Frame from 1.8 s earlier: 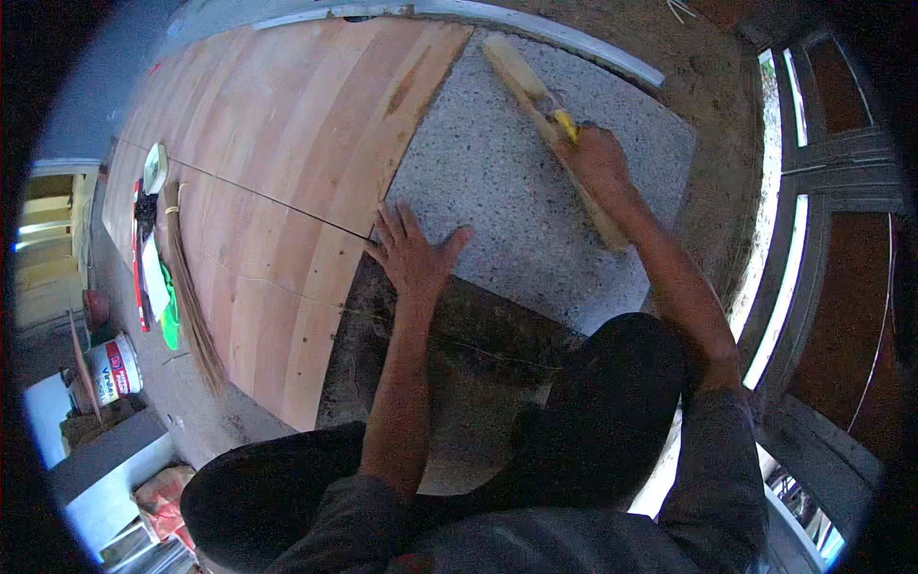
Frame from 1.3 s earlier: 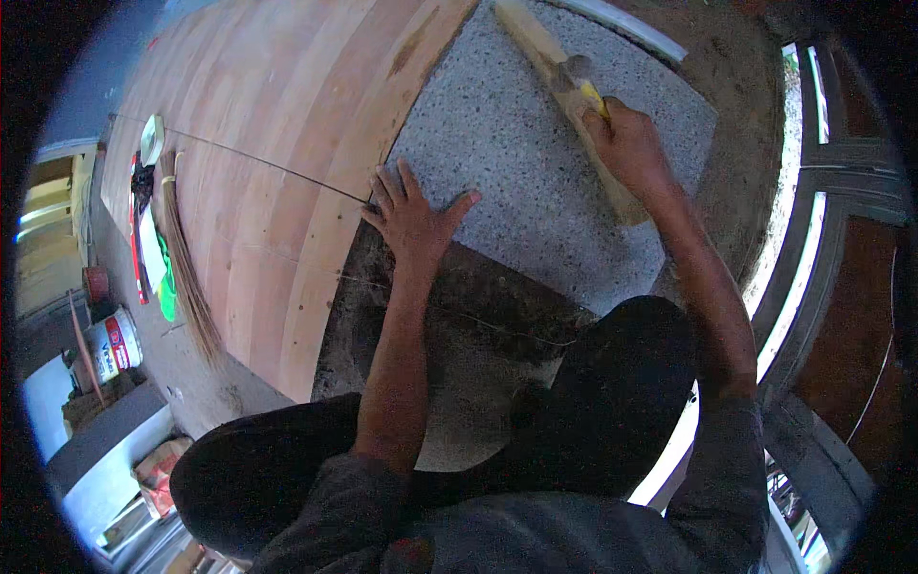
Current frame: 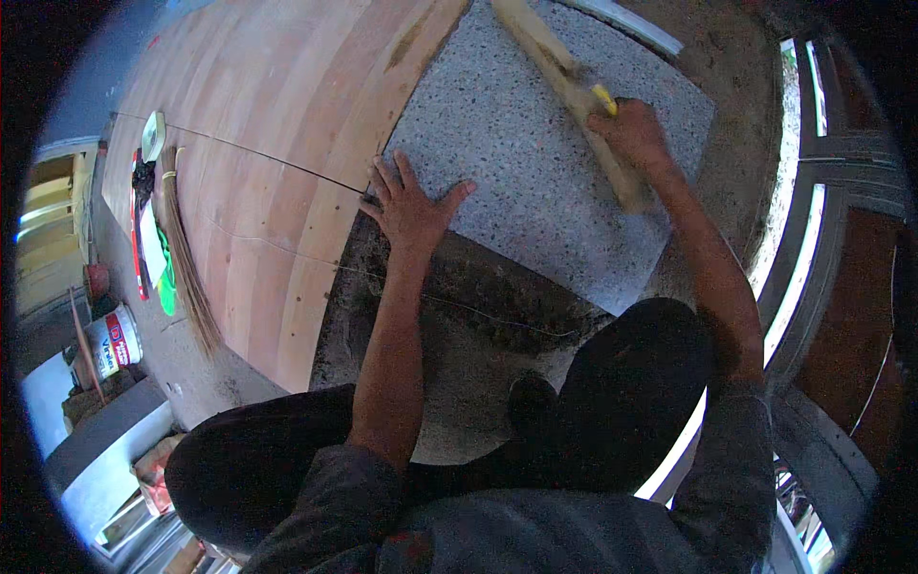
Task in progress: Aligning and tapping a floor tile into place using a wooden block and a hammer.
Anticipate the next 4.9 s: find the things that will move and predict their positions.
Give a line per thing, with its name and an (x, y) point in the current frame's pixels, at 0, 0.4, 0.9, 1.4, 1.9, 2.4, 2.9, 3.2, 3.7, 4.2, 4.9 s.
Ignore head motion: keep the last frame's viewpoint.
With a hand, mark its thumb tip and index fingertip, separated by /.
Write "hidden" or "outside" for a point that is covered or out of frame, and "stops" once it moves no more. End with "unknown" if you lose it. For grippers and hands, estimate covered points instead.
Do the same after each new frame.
long wooden block: (577, 98) (586, 121) (578, 123) (578, 123) (570, 107) (399, 68) (377, 65) (394, 61) (432, 73) (456, 79) (462, 81)
hammer with yellow handle: (605, 99) (650, 150) (635, 139) (730, 198) (718, 231) stops
left hand: (471, 189)/(396, 156) (470, 189)/(394, 155) (466, 188)/(390, 155) (330, 148)/(314, 107) (372, 243)/(358, 215) (319, 262)/(302, 243) (291, 287)/(273, 276) (284, 289)/(270, 280) (274, 278)/(260, 272) (277, 281)/(262, 274) (268, 289)/(253, 281)
right hand: (592, 124)/(612, 124) (638, 166)/(640, 144) (628, 150)/(632, 132) (724, 202)/(731, 211) (607, 165)/(624, 127) (405, 101)/(419, 77) (340, 90)/(339, 68) (369, 83)/(383, 56) (438, 98)/(456, 70) (440, 98)/(460, 68) (443, 95)/(465, 65)

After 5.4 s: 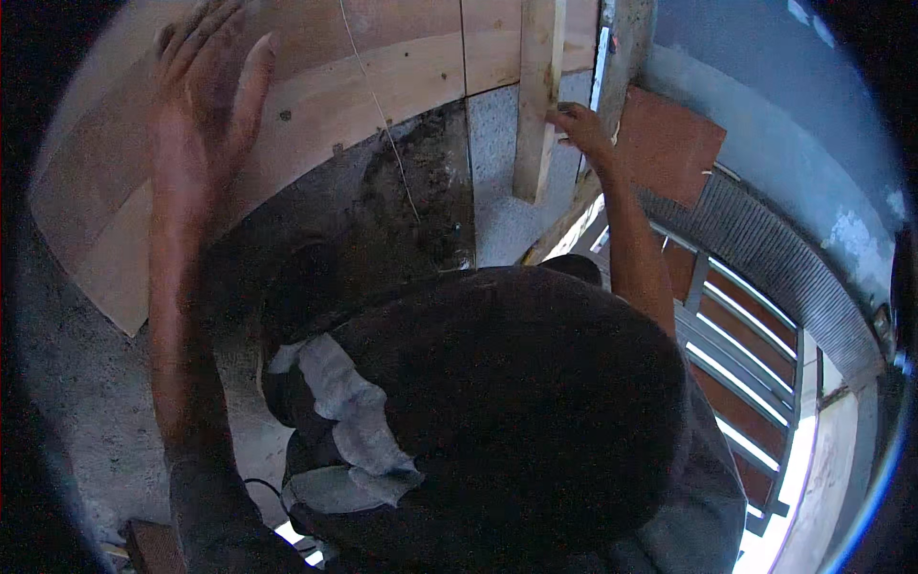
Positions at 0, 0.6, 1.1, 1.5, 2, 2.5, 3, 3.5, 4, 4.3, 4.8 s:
long wooden block: (539, 89) (534, 106) (542, 107) (547, 39) outside (548, 66) (558, 124) (576, 159) (593, 198) (565, 177) (543, 153)
left hand: (255, 50)/(246, 8) (282, 61)/(270, 15) (287, 54)/(288, 20) (274, 62)/(277, 28) (287, 69)/(286, 27) (285, 65)/(281, 23) (315, 74)/(324, 27) (480, 98)/(507, 62) (574, 167)/(597, 164) (547, 158)/(570, 158) (521, 144)/(543, 135)
right hand: (544, 112)/(552, 111) (525, 135)/(536, 129) (531, 143)/(540, 141) (537, 48)/(546, 45) (539, 5)/(548, 7) (535, 107)/(542, 107) (529, 168)/(538, 163) (531, 181)/(541, 173) (550, 220)/(549, 221) (505, 251)/(507, 252) (507, 247)/(510, 248)

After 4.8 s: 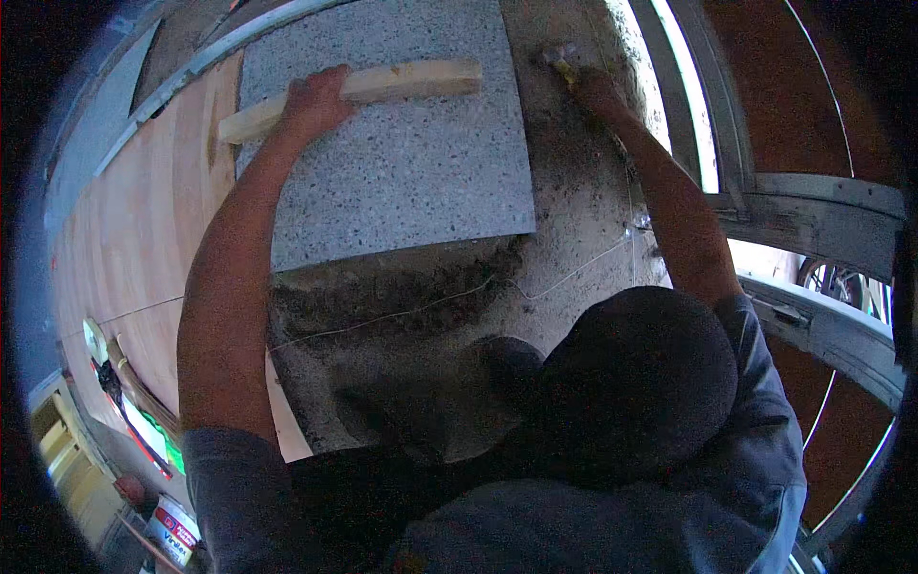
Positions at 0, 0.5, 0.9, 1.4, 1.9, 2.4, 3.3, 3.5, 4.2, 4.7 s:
long wooden block: (349, 88) (363, 76) (366, 76) (366, 81) stops
hammer with yellow handle: (571, 77) (568, 52) (480, 45) (474, 55) (476, 61) (468, 68) (460, 58) (462, 51) stops
left hand: (354, 105)/(346, 69) (367, 92)/(364, 56) (392, 93)/(380, 55) (392, 97)/(380, 61) (381, 104)/(372, 73) stops
right hand: (570, 81)/(580, 74) (561, 67)/(564, 76) (494, 65)/(499, 61) (489, 81)/(498, 75) (483, 86)/(498, 89) (476, 96)/(490, 97) (464, 91)/(482, 90) (467, 84)/(485, 83) (459, 87)/(479, 93) (458, 83)/(478, 87)

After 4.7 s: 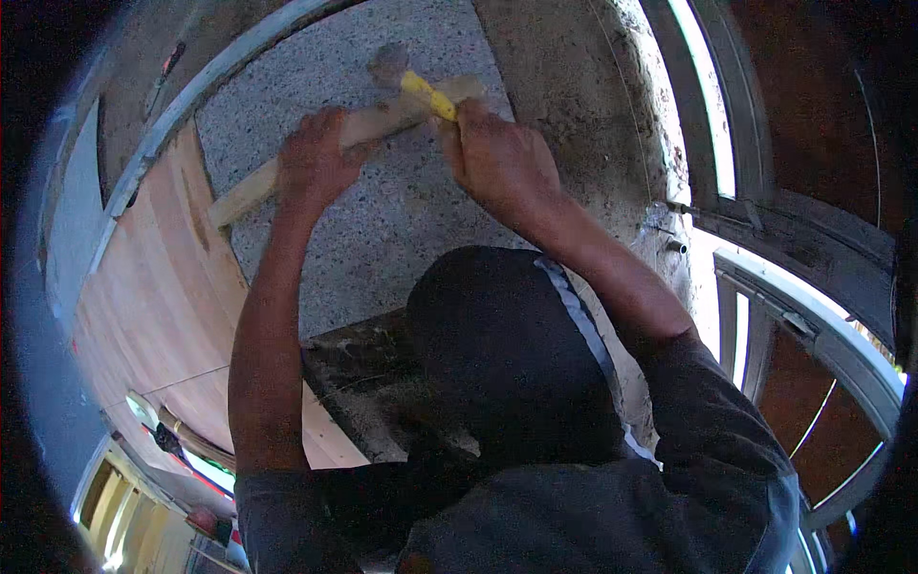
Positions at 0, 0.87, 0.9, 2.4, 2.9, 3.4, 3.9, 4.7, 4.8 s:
long wooden block: (344, 132) (337, 134) (338, 133) (343, 138) (338, 132) (362, 166) (374, 221) (381, 226) (381, 226)
hammer with yellow handle: (432, 98) (429, 112) (428, 114) (419, 121) (429, 105) (510, 173) (501, 203) (484, 215) (493, 215)
left hand: (364, 147)/(342, 116) (362, 145)/(339, 111) (361, 146)/(339, 112) (362, 151)/(343, 121) (358, 144)/(341, 105) (375, 180)/(368, 139) (390, 231)/(378, 194) (389, 241)/(381, 207) (389, 241)/(379, 206)
right hand: (443, 132)/(466, 124) (449, 148)/(466, 129) (449, 148)/(466, 129) (430, 150)/(454, 141) (450, 136)/(460, 121) (521, 204)/(537, 184) (512, 234)/(532, 218) (499, 241)/(518, 223) (500, 239)/(519, 223)

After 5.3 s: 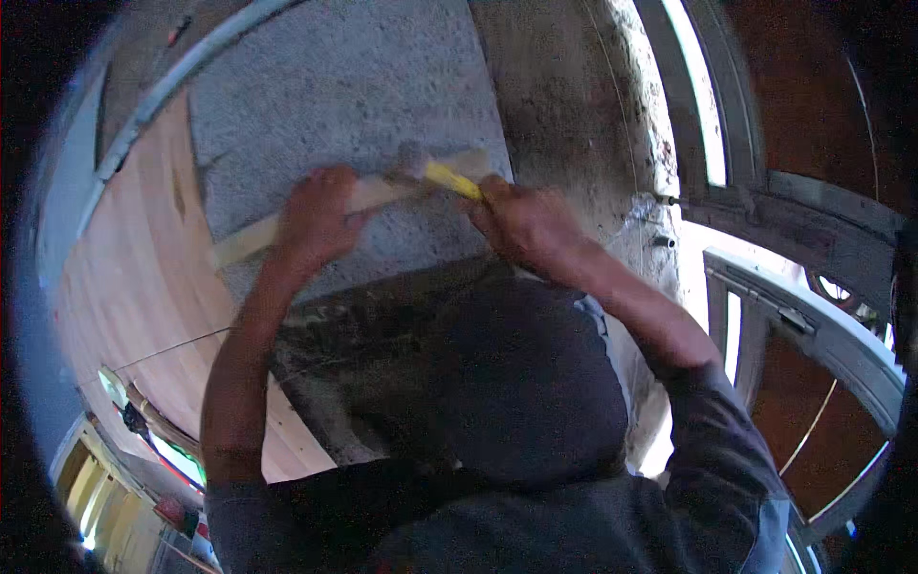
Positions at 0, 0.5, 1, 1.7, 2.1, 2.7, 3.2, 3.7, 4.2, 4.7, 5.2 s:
long wooden block: (351, 197) (303, 58) (300, 50) (313, 49) (313, 51) (311, 49) (300, 40) (301, 45) (302, 40) (308, 88) (315, 88)
hammer with yellow handle: (455, 181) (546, 113) (438, 21) (396, 11) (393, 7) (389, 9) (374, 1) outside (392, 6) (460, 66) (408, 47)
left hand: (361, 215)/(350, 178) (327, 68)/(312, 36) (332, 57)/(322, 21) (331, 58)/(324, 26) (330, 59)/(321, 27) (330, 58)/(320, 23) (322, 53)/(310, 20) (321, 52)/(312, 22) (320, 52)/(310, 17) (336, 95)/(323, 54) (334, 99)/(324, 61)
right hand: (473, 213)/(490, 197) (550, 147)/(563, 153) (449, 52)/(468, 56) (396, 39)/(420, 40) (396, 41)/(416, 46) (398, 42)/(409, 40) (379, 28)/(396, 29) (370, 18)/(391, 14) (391, 32)/(411, 36) (464, 97)/(483, 94) (415, 78)/(434, 78)

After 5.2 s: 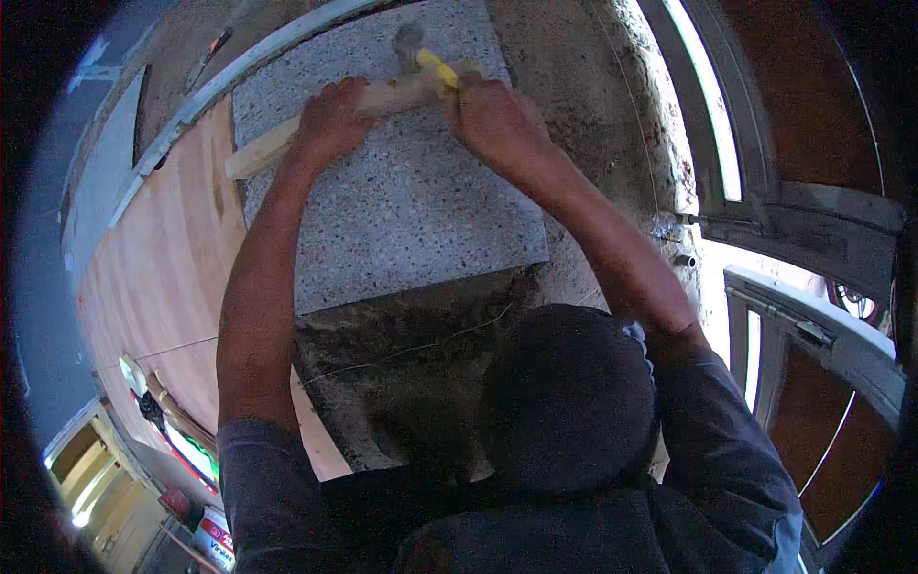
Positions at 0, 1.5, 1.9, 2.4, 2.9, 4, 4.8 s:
long wooden block: (353, 106) (349, 138) (351, 192) (341, 199) (349, 201) (364, 196) (350, 214)
hammer with yellow handle: (440, 70) (431, 159) (403, 200) (371, 220) (378, 221) (581, 150) (573, 225)
left hand: (371, 117)/(362, 81) (357, 152)/(347, 115) (376, 205)/(360, 167) (367, 212)/(345, 179) (373, 218)/(349, 185) (314, 319)/(278, 307) (307, 318)/(274, 308)
right hand: (447, 99)/(465, 100) (460, 133)/(478, 122) (456, 180)/(477, 169) (432, 196)/(446, 181) (439, 198)/(452, 183) (596, 166)/(604, 147) (429, 188)/(397, 162)

